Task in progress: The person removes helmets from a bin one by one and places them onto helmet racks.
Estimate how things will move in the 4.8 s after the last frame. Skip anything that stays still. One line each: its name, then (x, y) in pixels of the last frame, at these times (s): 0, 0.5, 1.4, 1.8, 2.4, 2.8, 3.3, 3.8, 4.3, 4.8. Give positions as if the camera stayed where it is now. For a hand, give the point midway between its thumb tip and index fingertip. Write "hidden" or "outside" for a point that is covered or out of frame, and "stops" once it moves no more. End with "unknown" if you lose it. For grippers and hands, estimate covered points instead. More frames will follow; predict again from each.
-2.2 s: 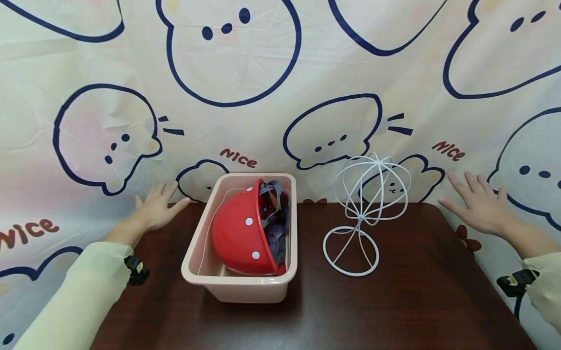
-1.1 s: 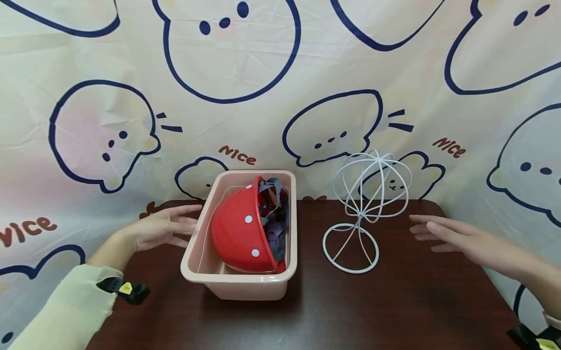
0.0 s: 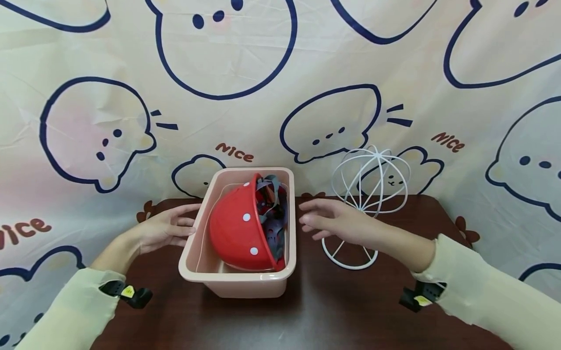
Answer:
red hard hat: (244, 224) (244, 224) (243, 224) (243, 223) (240, 198) (239, 192) (248, 182) (255, 169) (256, 157) (249, 159)
right hand: (295, 214) (261, 203) (242, 216) (244, 213) (250, 178) (257, 168) (274, 161) (288, 159) (292, 156) (285, 169)

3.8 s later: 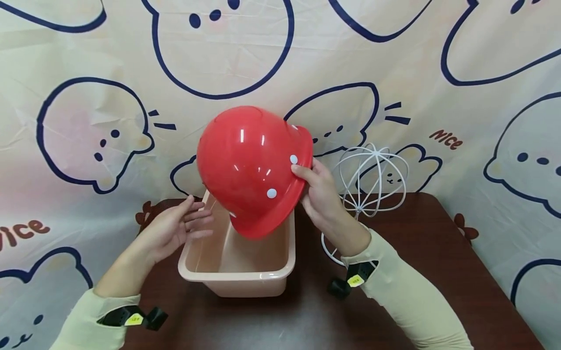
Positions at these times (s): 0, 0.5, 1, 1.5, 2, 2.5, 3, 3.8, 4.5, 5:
red hard hat: (253, 168) (254, 156) (247, 159) (250, 155) (250, 154) (267, 129) (319, 112) (381, 130) (376, 166) (372, 177)
left hand: (196, 200) (215, 197) (206, 194) (205, 185) (206, 186) (223, 169) (275, 158) (339, 172) (337, 199) (334, 209)
right hand: (287, 157) (291, 155) (284, 168) (277, 182) (279, 180) (302, 160) (355, 145) (419, 163) (409, 194) (400, 207)

